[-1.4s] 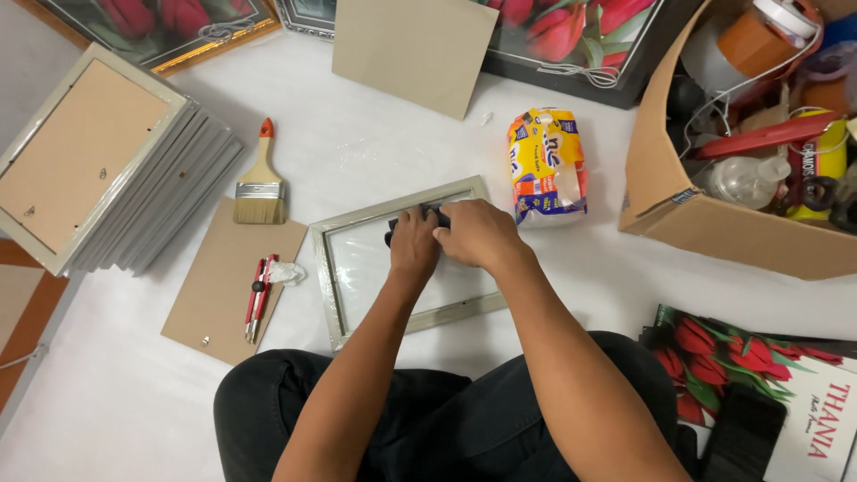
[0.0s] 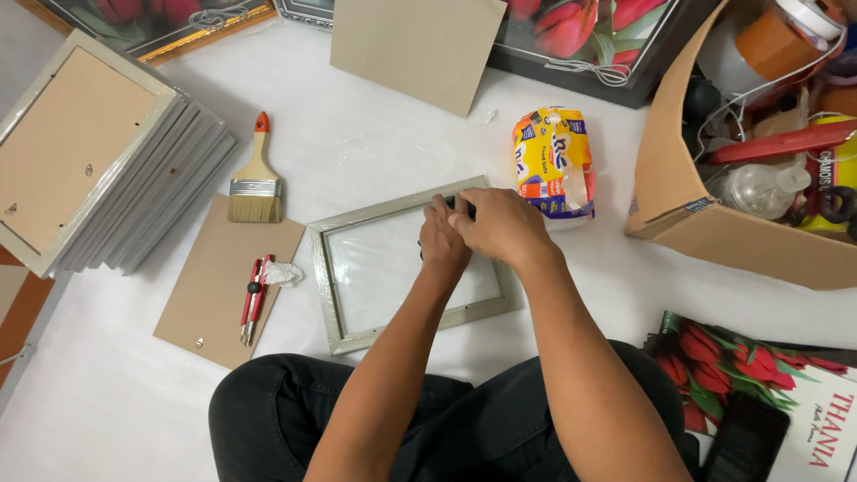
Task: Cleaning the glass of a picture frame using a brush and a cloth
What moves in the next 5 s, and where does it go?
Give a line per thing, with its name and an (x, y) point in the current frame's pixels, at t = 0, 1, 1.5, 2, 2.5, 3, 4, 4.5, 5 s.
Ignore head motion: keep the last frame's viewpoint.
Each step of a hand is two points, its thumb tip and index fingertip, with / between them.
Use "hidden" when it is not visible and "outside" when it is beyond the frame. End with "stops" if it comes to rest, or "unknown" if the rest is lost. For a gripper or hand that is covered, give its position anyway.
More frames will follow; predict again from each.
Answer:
black cleaning cloth: (441, 225) (472, 287) (438, 228) (474, 272) (465, 274) (420, 226) (417, 262) (406, 239) (420, 314)
left hand: (459, 229)/(457, 211) (468, 293)/(478, 271) (471, 233)/(467, 211) (471, 277)/(474, 263) (453, 282)/(465, 270) (441, 231)/(442, 213) (427, 269)/(438, 251) (420, 246)/(429, 227) (415, 318)/(434, 302)
right hand: (463, 221)/(467, 200) (459, 244)/(469, 220) (448, 206)/(477, 188) (435, 215)/(457, 210) (432, 230)/(453, 227) (435, 217)/(459, 216) (425, 235)/(445, 232) (428, 232)/(446, 226) (430, 240)/(448, 231)

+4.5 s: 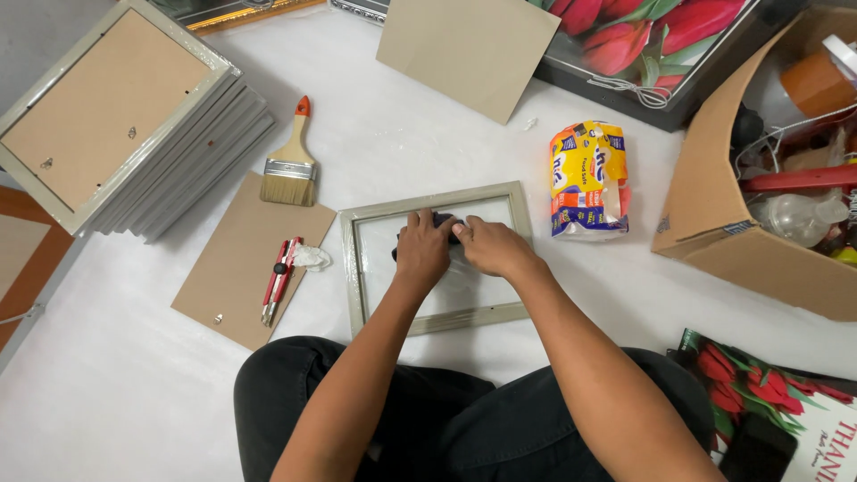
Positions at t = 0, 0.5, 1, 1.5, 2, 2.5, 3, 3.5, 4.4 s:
black cleaning cloth: (428, 233) (438, 307) (412, 235) (404, 266) (395, 295) (383, 233) (404, 257) (406, 279) (407, 256)
left hand: (442, 241)/(452, 224) (433, 310)/(452, 296) (413, 235)/(423, 220) (406, 267)/(422, 256) (405, 294)/(407, 289) (386, 228)/(389, 230) (402, 253)/(400, 257) (407, 292)/(398, 279) (403, 261)/(401, 269)
right hand: (461, 224)/(473, 222) (461, 232)/(474, 227) (462, 241)/(469, 234) (460, 243)/(469, 233) (459, 250)/(467, 240) (451, 267)/(450, 244) stops

